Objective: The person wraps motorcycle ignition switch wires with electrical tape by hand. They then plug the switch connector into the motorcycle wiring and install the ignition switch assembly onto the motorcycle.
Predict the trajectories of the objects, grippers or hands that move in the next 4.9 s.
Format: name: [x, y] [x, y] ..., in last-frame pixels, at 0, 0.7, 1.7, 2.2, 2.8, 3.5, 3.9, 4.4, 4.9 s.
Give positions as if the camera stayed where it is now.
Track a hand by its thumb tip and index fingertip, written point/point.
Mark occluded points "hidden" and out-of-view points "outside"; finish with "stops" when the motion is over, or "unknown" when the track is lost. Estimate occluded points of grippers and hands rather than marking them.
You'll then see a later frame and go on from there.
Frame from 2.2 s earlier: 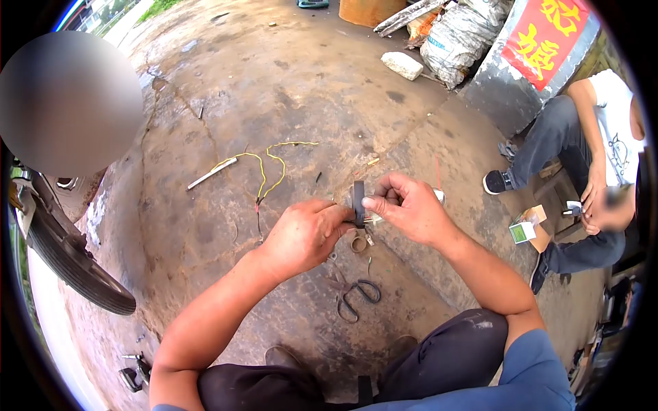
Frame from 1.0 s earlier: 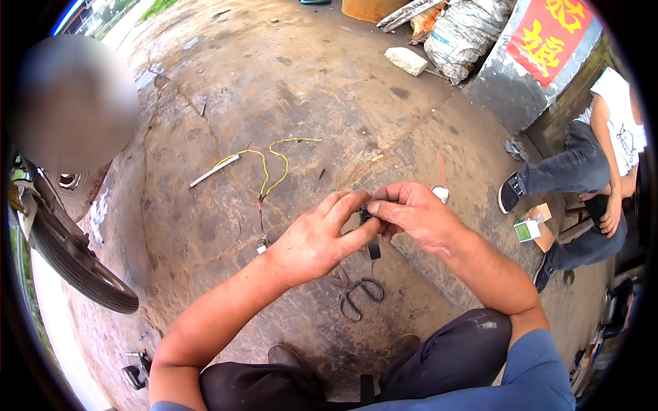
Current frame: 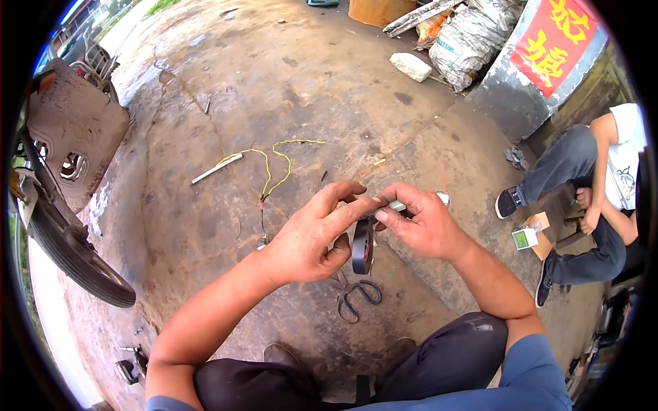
roll of black electrical tape: [362, 246] [373, 254] [370, 194] [372, 208] [364, 237] [374, 238] [357, 186] [388, 234] [357, 214]
ignition switch with black cable and white connector: [368, 212] [351, 247] [358, 224] [360, 220] [337, 222] [373, 205] [351, 238] [385, 202] [346, 257]
left hand: [340, 234]/[370, 189] [343, 238]/[359, 212] [352, 220]/[357, 205] [350, 230]/[367, 211] [353, 228]/[365, 210] [348, 238]/[379, 204] [342, 193]/[353, 206] [349, 227]/[366, 188] [361, 220]/[367, 246]
right hand: [380, 217]/[380, 208] [386, 230]/[383, 224] [410, 200]/[406, 195] [380, 214]/[382, 216] [380, 206]/[377, 214] [386, 202]/[381, 213] [401, 209]/[392, 210] [401, 190]/[389, 195] [403, 219]/[393, 219]

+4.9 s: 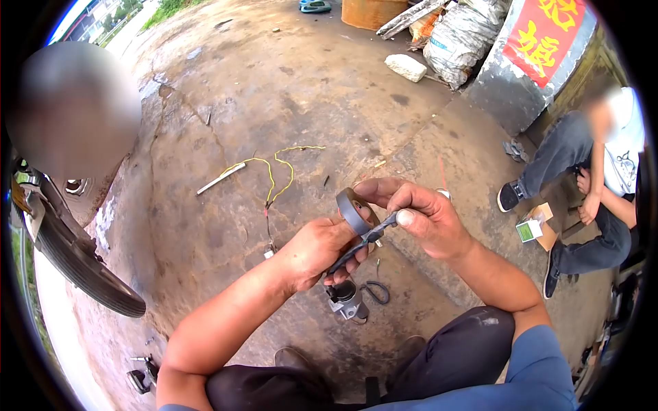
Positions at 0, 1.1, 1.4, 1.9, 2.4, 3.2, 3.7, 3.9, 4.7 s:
roll of black electrical tape: [356, 213] [357, 216] [368, 244] [329, 202] [378, 247] [393, 240] [381, 208] [369, 219] [393, 199]
ignition switch with black cable and white connector: [347, 255] [354, 238] [349, 219] [344, 240] [367, 219] [367, 220] [376, 234] [378, 219] [363, 221]
left hand: [360, 219]/[367, 244] [345, 221]/[351, 224] [336, 233]/[359, 207] [335, 194]/[342, 191] [353, 219]/[357, 207] [360, 238]/[366, 226] [367, 245]/[375, 224] [352, 228]/[368, 206] [351, 233]/[361, 218]
right hand: [399, 215]/[390, 216] [382, 235]/[369, 212] [386, 221]/[374, 206] [385, 228]/[376, 215] [386, 230]/[383, 221] [384, 238]/[381, 207] [391, 200]/[380, 182] [389, 209]/[375, 181] [391, 199]/[381, 196]

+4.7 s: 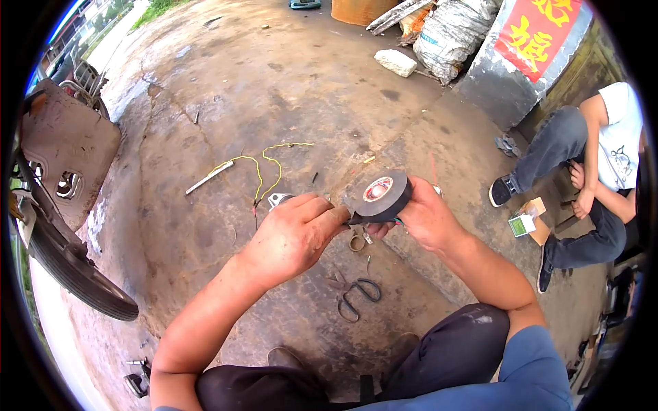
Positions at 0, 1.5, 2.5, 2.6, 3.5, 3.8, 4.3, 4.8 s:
roll of black electrical tape: [381, 196] [388, 204] [346, 232] [356, 245] [348, 234] [356, 228] [385, 199] [349, 245]
ignition switch with black cable and white connector: [351, 220] [349, 222] [337, 206] [338, 213] [322, 211] [338, 209] [363, 230] [353, 214]
left hand: [338, 232]/[347, 217] [349, 233]/[347, 221] [329, 211]/[331, 205] [337, 216]/[340, 209] [331, 212]/[332, 205] [343, 213]/[345, 208] [359, 239]/[362, 226] [345, 218]/[350, 204]
right hand: [379, 196]/[368, 193] [377, 203]/[373, 184] [370, 218]/[358, 211] [363, 229]/[354, 223] [377, 212]/[376, 171] [360, 236]/[344, 232] [376, 195]/[369, 182] [356, 229]/[352, 213]

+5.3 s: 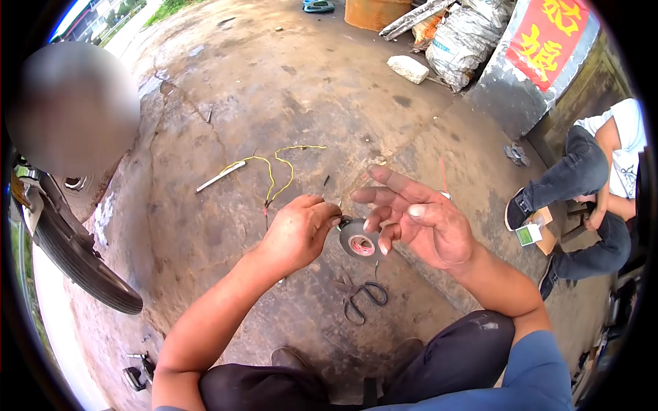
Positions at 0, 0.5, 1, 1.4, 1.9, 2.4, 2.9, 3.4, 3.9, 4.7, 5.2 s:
roll of black electrical tape: [360, 242] [371, 250] [351, 238] [384, 192] [378, 224] [365, 214] [370, 203] hidden hidden hidden hidden
ignition switch with black cable and white connector: [340, 218] [364, 212] [342, 203] [370, 229] [358, 219] [346, 209] [350, 194] [305, 220] [303, 175] [373, 208] [364, 203]
left hand: [336, 220]/[336, 214] [367, 216]/[366, 216] [342, 205]/[340, 198] [362, 238]/[363, 225] [340, 221]/[351, 208] [351, 216]/[353, 192] [355, 200]/[356, 189] [317, 172]/[318, 175] [293, 158]/[301, 153] [376, 190]/[387, 187] [352, 165]/[368, 165]
right hand: [402, 214]/[368, 184] [380, 256]/[362, 220] [371, 279]/[348, 251] [413, 219]/[384, 185] [404, 261]/[365, 224] [368, 238]/[367, 206] [372, 207]/[368, 185] [327, 312]/[329, 305] [406, 257]/[411, 244] [367, 237]/[367, 244] [368, 250]/[362, 247]

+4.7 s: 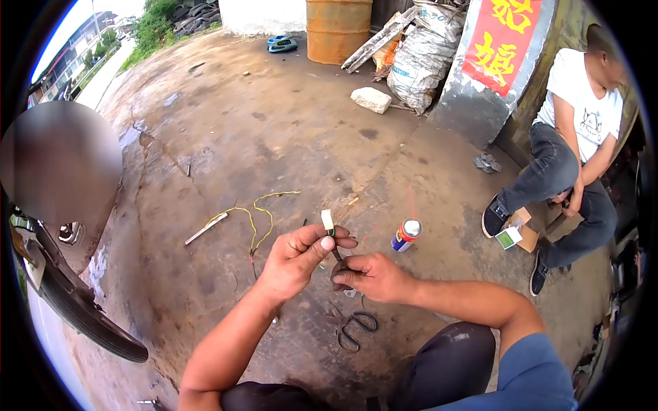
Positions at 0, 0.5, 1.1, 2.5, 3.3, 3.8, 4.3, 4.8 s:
ignition switch with black cable and white connector: [337, 254] [328, 251] [325, 249] hidden hidden hidden hidden hidden
left hand: [335, 241]/[346, 235] [310, 225]/[325, 222] [335, 248]/[339, 250] unknown
right hand: [337, 278]/[340, 282] [340, 288]/[335, 286] [395, 266]/[379, 249] unknown

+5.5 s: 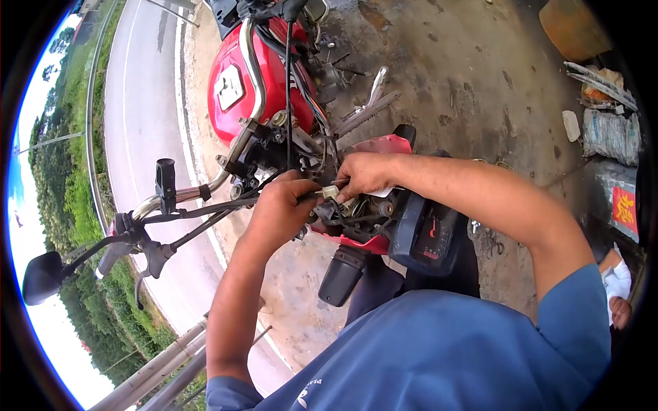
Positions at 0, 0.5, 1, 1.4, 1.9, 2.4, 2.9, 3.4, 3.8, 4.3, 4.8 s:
ignition switch with black cable and white connector: [308, 195] [304, 183] [315, 190] [316, 193] [315, 190] [316, 192] [319, 192] [320, 192] [326, 194] [318, 188] [316, 183]
left hand: [316, 204]/[319, 185] [313, 178]/[314, 166] [321, 187]/[320, 182] [321, 191]/[317, 186] [320, 191]/[318, 186] [322, 193]/[317, 187] [322, 195]/[320, 190] [317, 191]/[322, 185] [322, 197]/[325, 192] [322, 197]/[333, 185] [322, 195]/[330, 184]

